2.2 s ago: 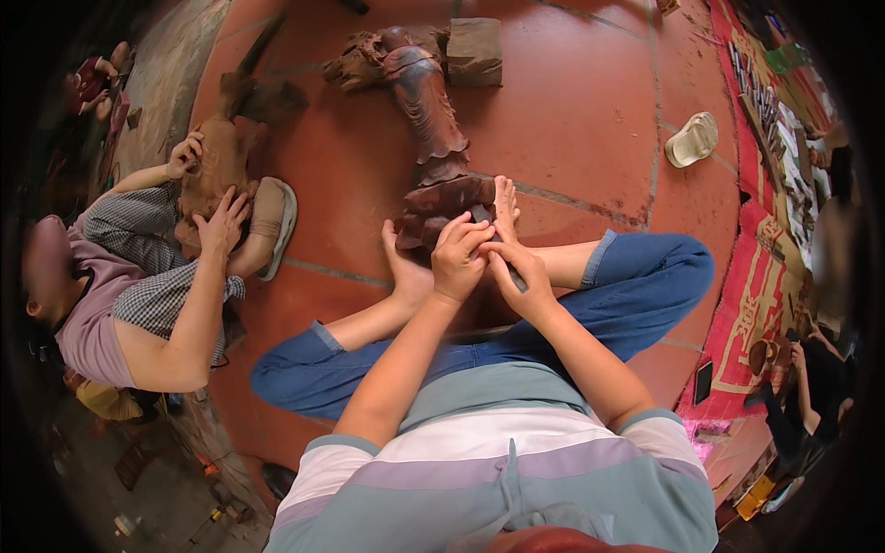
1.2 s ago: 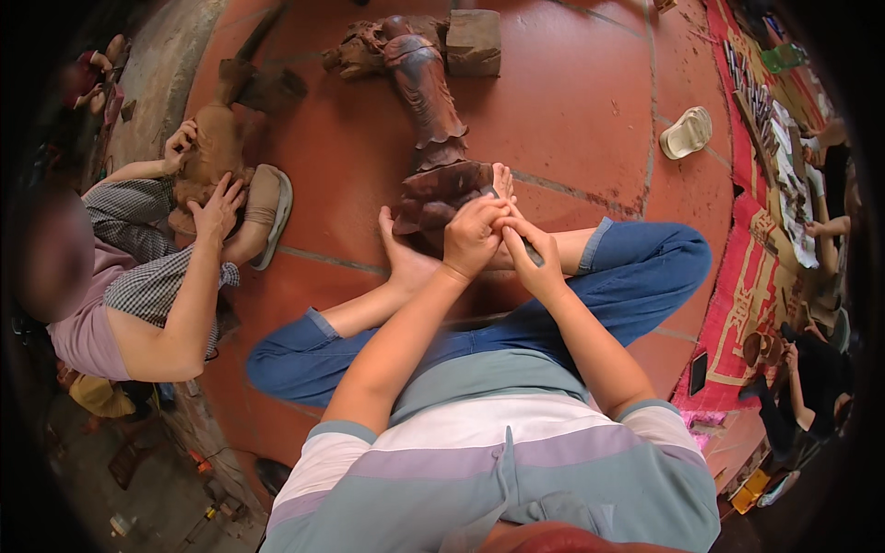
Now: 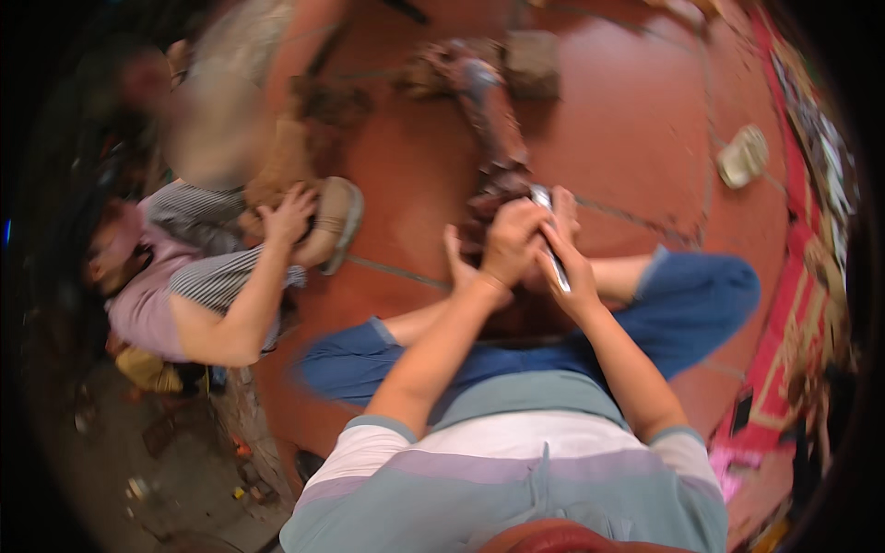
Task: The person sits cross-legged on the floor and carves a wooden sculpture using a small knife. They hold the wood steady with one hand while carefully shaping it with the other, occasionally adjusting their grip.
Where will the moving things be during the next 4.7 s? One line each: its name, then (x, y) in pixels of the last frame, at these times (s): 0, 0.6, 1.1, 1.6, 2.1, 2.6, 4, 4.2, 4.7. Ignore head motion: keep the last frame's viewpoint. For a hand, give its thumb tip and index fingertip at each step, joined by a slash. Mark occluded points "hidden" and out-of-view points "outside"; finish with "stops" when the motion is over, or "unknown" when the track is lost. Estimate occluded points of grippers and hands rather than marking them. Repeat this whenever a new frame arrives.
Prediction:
flat metal carving knife: (550, 241) (549, 263) (625, 250) (631, 252) (607, 261) (578, 259) (571, 249) (574, 242) (550, 250)
left hand: (540, 234)/(545, 215) (536, 266)/(542, 244) (543, 228)/(558, 186) (534, 227)/(551, 193) (535, 228)/(545, 176) (541, 229)/(540, 169) (555, 234)/(555, 229) (541, 243)/(545, 241) (544, 256)/(555, 246)
right hand: (539, 257)/(544, 226) (541, 280)/(540, 255) (620, 236)/(611, 216) (627, 241)/(618, 220) (599, 268)/(600, 242) (568, 277)/(571, 242) (577, 257)/(568, 231) (574, 247)/(564, 230) (550, 264)/(554, 236)

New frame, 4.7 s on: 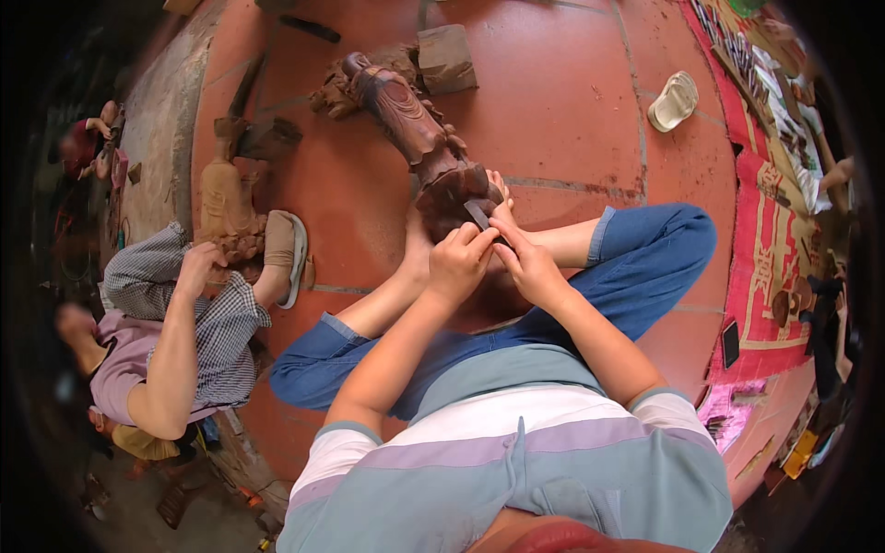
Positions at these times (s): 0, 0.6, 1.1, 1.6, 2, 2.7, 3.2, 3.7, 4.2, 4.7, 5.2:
flat metal carving knife: (494, 235) (482, 205) (491, 228) (505, 221) (498, 221) (484, 226) (475, 209) (483, 230) (477, 205) (488, 221) (489, 202)
left hand: (489, 242)/(497, 230) (479, 218)/(485, 203) (488, 241)/(492, 230) (495, 220)/(494, 208) (497, 233)/(494, 220) (479, 236)/(482, 213) (473, 218)/(474, 196) (476, 233)/(479, 213) (476, 211)/(476, 190) (483, 228)/(485, 211) (486, 209)/(486, 188)
right hand: (497, 248)/(494, 220) (487, 218)/(483, 190) (495, 232)/(488, 207) (504, 220)/(496, 194) (500, 233)/(489, 206) (488, 244)/(482, 215) (481, 240)/(476, 211) (487, 249)/(477, 221) (486, 227)/(478, 200) (496, 233)/(484, 204) (498, 213)/(488, 190)

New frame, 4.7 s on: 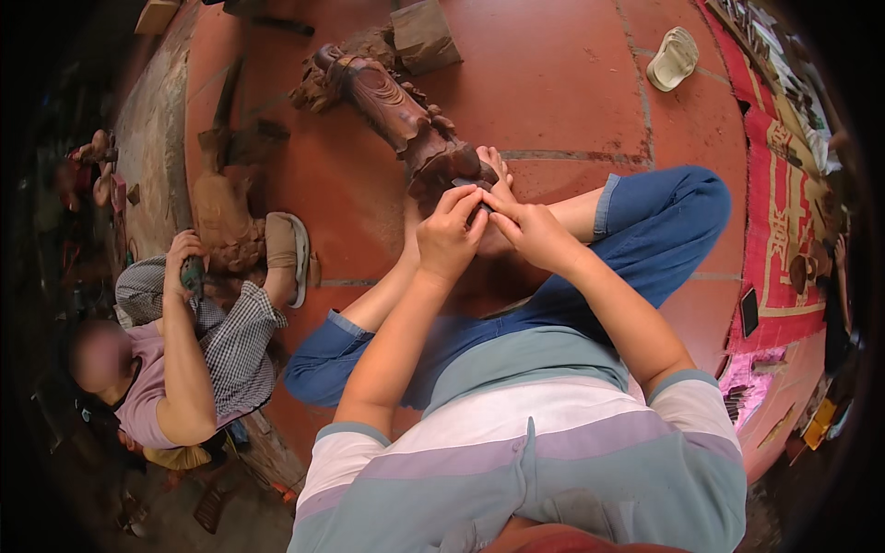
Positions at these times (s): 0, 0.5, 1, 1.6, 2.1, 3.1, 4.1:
flat metal carving knife: (484, 203) (484, 182) (487, 207) (479, 186) (487, 210) (492, 204) (486, 211)
left hand: (481, 210)/(480, 192) (481, 191)/(479, 168) (486, 215)/(481, 191) (482, 197)/(480, 174) (486, 225)/(484, 203) (491, 211)/(490, 192) (488, 224)/(485, 194)
right hand: (494, 215)/(478, 186) (495, 194)/(482, 170) (495, 214)/(483, 186) (490, 200)/(482, 173) (494, 223)/(484, 197) (500, 212)/(488, 195) (489, 217)/(476, 188)

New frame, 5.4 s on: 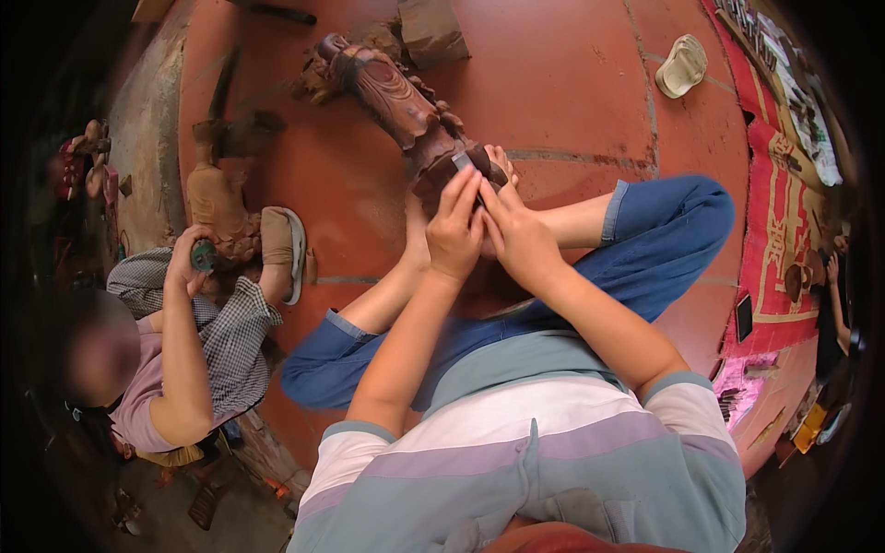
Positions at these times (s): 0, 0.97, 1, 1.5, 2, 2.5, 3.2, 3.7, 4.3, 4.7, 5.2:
flat metal carving knife: (478, 191) (475, 194) (477, 195) (486, 214) (482, 191) (486, 197) (484, 194) (488, 210) (467, 206) (459, 213) (468, 212)
left hand: (473, 210)/(477, 177) (473, 206)/(476, 173) (475, 212)/(478, 179) (487, 223)/(485, 192) (486, 206)/(481, 175) (491, 211)/(486, 182) (489, 209)/(486, 179) (489, 228)/(485, 195) (457, 207)/(466, 182) (454, 214)/(462, 188) (459, 213)/(467, 183)
right hand: (487, 220)/(481, 183) (485, 216)/(478, 184) (486, 221)/(479, 188) (494, 224)/(483, 194) (498, 216)/(486, 189) (498, 212)/(489, 182) (498, 211)/(487, 183) (497, 227)/(486, 200) (469, 220)/(470, 179) (462, 231)/(462, 192) (468, 226)/(464, 193)

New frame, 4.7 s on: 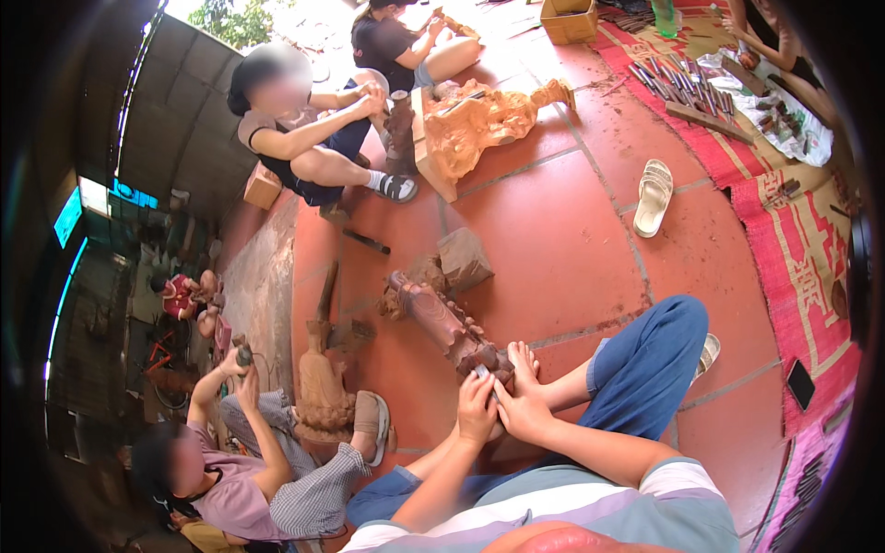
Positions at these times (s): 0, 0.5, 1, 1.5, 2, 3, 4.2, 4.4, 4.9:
left hand: (491, 394)/(492, 374) (493, 392)/(494, 370) (494, 388)/(491, 368) (500, 401)/(498, 379) (498, 393)/(494, 373) (501, 397)/(500, 381) (506, 408)/(504, 387) (505, 409)/(503, 389) (498, 405)/(496, 387)
right hand: (496, 405)/(495, 377) (501, 402)/(497, 378) (501, 394)/(497, 368) (505, 407)/(502, 390) (494, 386)/(505, 388) (501, 395)/(504, 404) (503, 399)/(504, 416) (500, 399)/(504, 415) (497, 396)/(495, 411)

